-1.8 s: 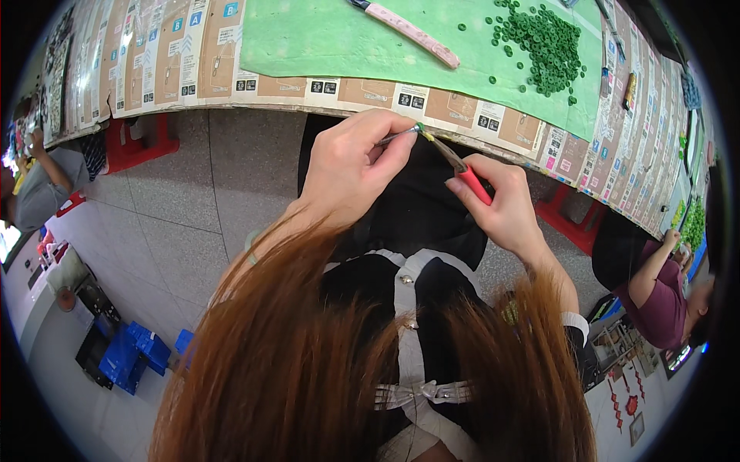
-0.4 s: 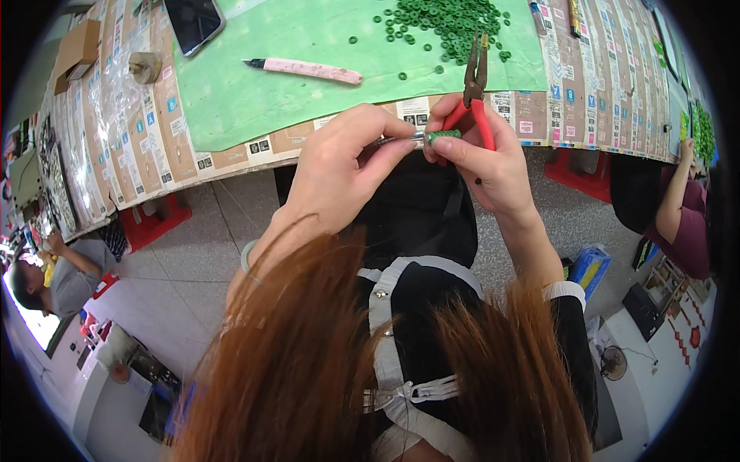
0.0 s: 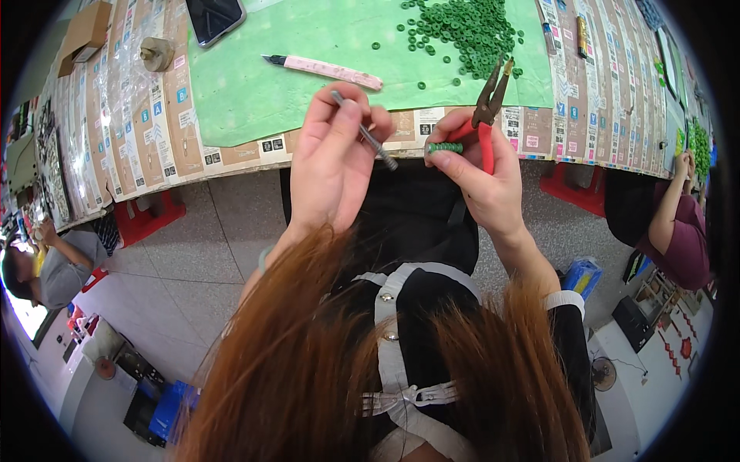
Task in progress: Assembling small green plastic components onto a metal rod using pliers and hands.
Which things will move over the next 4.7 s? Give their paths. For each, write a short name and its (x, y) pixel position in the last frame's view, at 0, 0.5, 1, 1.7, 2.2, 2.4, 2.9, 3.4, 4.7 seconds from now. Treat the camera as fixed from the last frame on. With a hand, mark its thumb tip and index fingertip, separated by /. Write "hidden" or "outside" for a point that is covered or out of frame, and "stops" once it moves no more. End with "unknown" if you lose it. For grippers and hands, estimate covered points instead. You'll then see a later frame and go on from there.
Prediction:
red-handled pliers: (484, 115) (467, 121) (497, 117) (583, 116) (531, 94) stops
pink-handled craft knife: (324, 69) (324, 69) (324, 69) (324, 69) (305, 63) (327, 138) (348, 146) (342, 148) (355, 156)
metal rod: (364, 131) (379, 124) (384, 120) (285, 158) (294, 152) (299, 153) (322, 157) (321, 156) (326, 166)
ribbed green plastic sleeve: (445, 148) (438, 150) (455, 142) (299, 197) hidden hidden hidden hidden hidden
left hand: (372, 115)/(378, 99) (388, 135)/(394, 114) (356, 116)/(375, 96) (276, 140)/(290, 120) (294, 166)/(299, 143) (299, 168)/(301, 147) (322, 171)/(319, 149) (319, 171)/(311, 145) (321, 181)/(330, 157)
right hand: (434, 159)/(436, 127) (427, 160)/(433, 128) (440, 150)/(447, 118) (528, 73)/(559, 60) (308, 70)/(307, 57) (315, 148)/(309, 128) (311, 176)/(350, 153) (308, 171)/(352, 156) (321, 182)/(362, 159)

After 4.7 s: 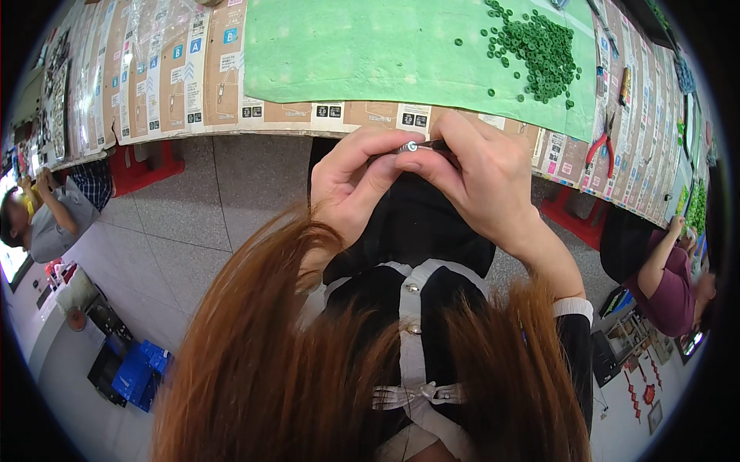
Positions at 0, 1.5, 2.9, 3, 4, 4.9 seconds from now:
pink-handled craft knife: (439, 146) (428, 154) (420, 158) stops
metal rod: (407, 148) (400, 154) (398, 161) stops
left hand: (398, 162)/(414, 140) (397, 165)/(395, 148) (395, 171)/(393, 154) (394, 172)/(392, 154) (394, 173)/(383, 157) (397, 176)/(386, 161)
right hand: (397, 163)/(443, 150) (393, 183)/(431, 163) (394, 186)/(434, 166) (393, 186)/(433, 168) (393, 187)/(430, 168) (394, 188)/(423, 173)

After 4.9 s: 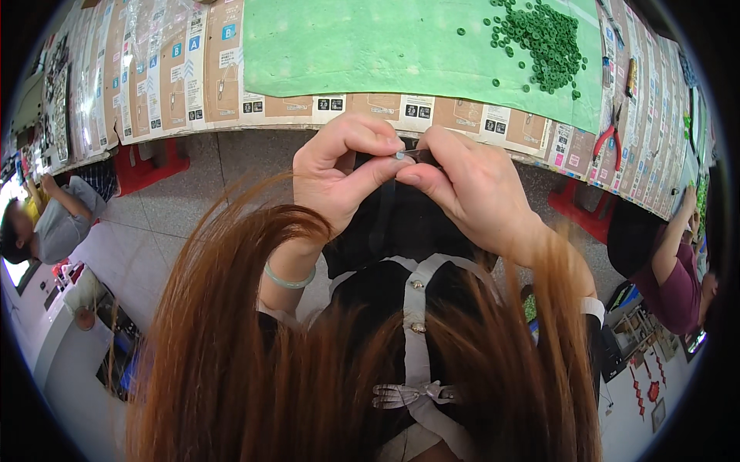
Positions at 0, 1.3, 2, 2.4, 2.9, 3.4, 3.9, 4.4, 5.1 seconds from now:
pink-handled craft knife: (423, 155) (417, 148) (417, 146) (417, 146) (412, 151) (400, 24) (407, 27) stops
metal rod: (400, 156) (395, 150) (396, 149) (396, 149) (393, 149) (359, 152) (366, 99) (453, 136) (458, 144)
ribbed green plastic sleeve: hidden hidden hidden hidden hidden (376, 191) (419, 129) (481, 140) (486, 146)
left hand: (401, 168)/(389, 153) (389, 163)/(388, 146) (391, 159)/(392, 145) (393, 161)/(392, 143) (389, 158)/(387, 142) (338, 114)/(347, 84) (301, 75)/(312, 59) (439, 150)/(450, 127) (444, 154)/(454, 135)
right hand: (398, 182)/(428, 165) (392, 175)/(425, 154) (395, 171)/(428, 152) (396, 174)/(431, 155) (388, 181)/(430, 154) (391, 23)/(382, 9) (414, 138)/(411, 122) (466, 145)/(470, 129) (495, 150)/(482, 141)

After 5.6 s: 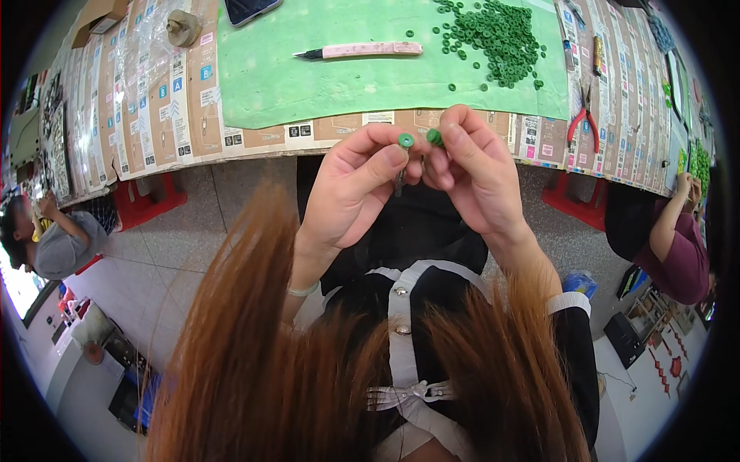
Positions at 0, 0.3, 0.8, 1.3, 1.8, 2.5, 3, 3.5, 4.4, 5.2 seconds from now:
red-handled pliers: (584, 112) (584, 112) (574, 109) (534, 129) (436, 163) (432, 175) (426, 181) (479, 131) (496, 82) (465, 86)
metal rod: (401, 171) (414, 156) (373, 162) (365, 140) hidden hidden hidden (372, 127) (426, 106) (409, 115)
ribbed green plastic sleeve: (435, 137) (403, 134) (377, 141) (353, 148) (352, 138) (359, 139) (353, 145) (343, 139) (444, 94) (445, 110)
small green plastic ring: (406, 140) (415, 155) (373, 116) (382, 130) (380, 141) (384, 146) (377, 152) hidden hidden hidden
left hand: (391, 157)/(404, 144) (404, 160)/(417, 146) (363, 126)/(372, 124) (377, 144)/(379, 133) (368, 152)/(367, 140) (366, 155)/(367, 144) (367, 165)/(366, 158) (369, 140)/(370, 126) (420, 84)/(447, 96) (398, 120)/(411, 114)
right hand: (455, 132)/(439, 135) (426, 129)/(413, 126) (558, 118)/(584, 107) (521, 144)/(523, 126) (438, 176)/(445, 158) (425, 194)/(432, 171) (418, 197)/(430, 181) (494, 134)/(466, 150) (472, 103)/(467, 95) (461, 115)/(445, 94)

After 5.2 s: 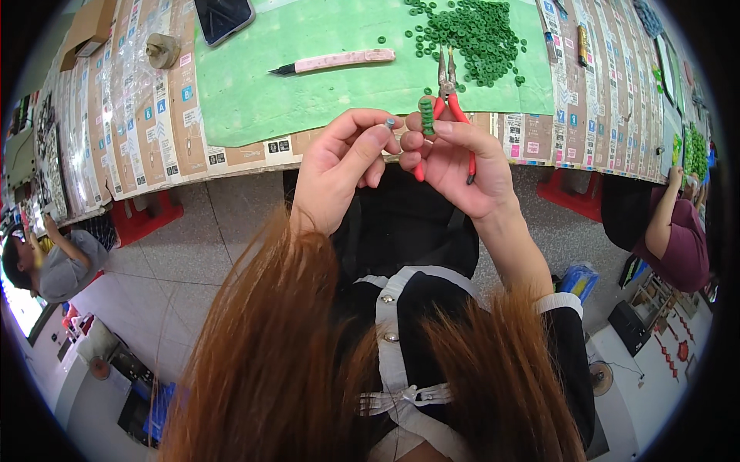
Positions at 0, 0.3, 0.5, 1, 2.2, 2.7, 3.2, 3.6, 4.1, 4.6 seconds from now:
red-handled pliers: (446, 91) (470, 93) (477, 97) (449, 110) (451, 97) (426, 130) (408, 131) (445, 108) (426, 131) (428, 112)
metal rod: (390, 124) (389, 131) (376, 144) hidden (370, 146) (358, 133) (337, 133) (349, 138) hidden hidden
ribbed green plastic sleeve: (427, 117) (416, 129) (419, 128) (422, 141) (420, 128) (421, 146) (399, 161) (415, 137) (395, 163) (392, 164)
left hand: (378, 130)/(392, 122) (392, 138)/(396, 123) (394, 145)/(393, 131) (388, 149)/(393, 136) (384, 153)/(382, 138) (367, 134)/(370, 117) (285, 116)/(287, 102) (310, 141)/(309, 131) (372, 171)/(375, 154) (375, 171)/(379, 155)
right hand: (443, 121)/(427, 100) (435, 135)/(432, 110) (432, 133)/(436, 105) (417, 151)/(421, 127) (419, 145)/(427, 117) (409, 163)/(416, 133) (389, 173)/(398, 141) (411, 145)/(421, 133) (407, 168)/(410, 156) (398, 161)/(407, 150)

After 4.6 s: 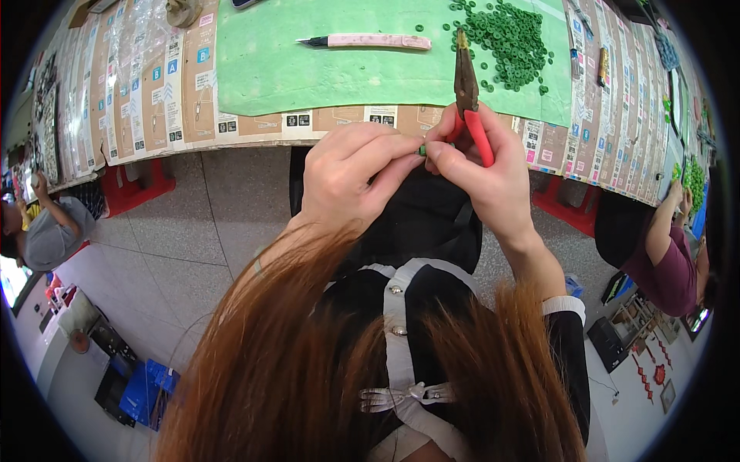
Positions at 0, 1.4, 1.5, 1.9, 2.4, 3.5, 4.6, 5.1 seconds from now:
red-handled pliers: (467, 104) (584, 114) stops
pink-handled craft knife: (365, 40) (365, 40) (365, 40) (369, 36) (332, 115) (319, 113) stops
ribbed green plastic sleeve: (423, 150) (333, 103) (323, 103) stops
left hand: (403, 155)/(412, 139) (322, 122)/(316, 112) (312, 123)/(306, 115) (315, 120)/(309, 120) stops
right hand: (430, 147)/(439, 138) (566, 98)/(591, 99) (552, 81)/(579, 72) (372, 54)/(368, 38) (369, 148)/(336, 110) (360, 154)/(329, 111) (370, 149)/(332, 106) (374, 149)/(335, 109)

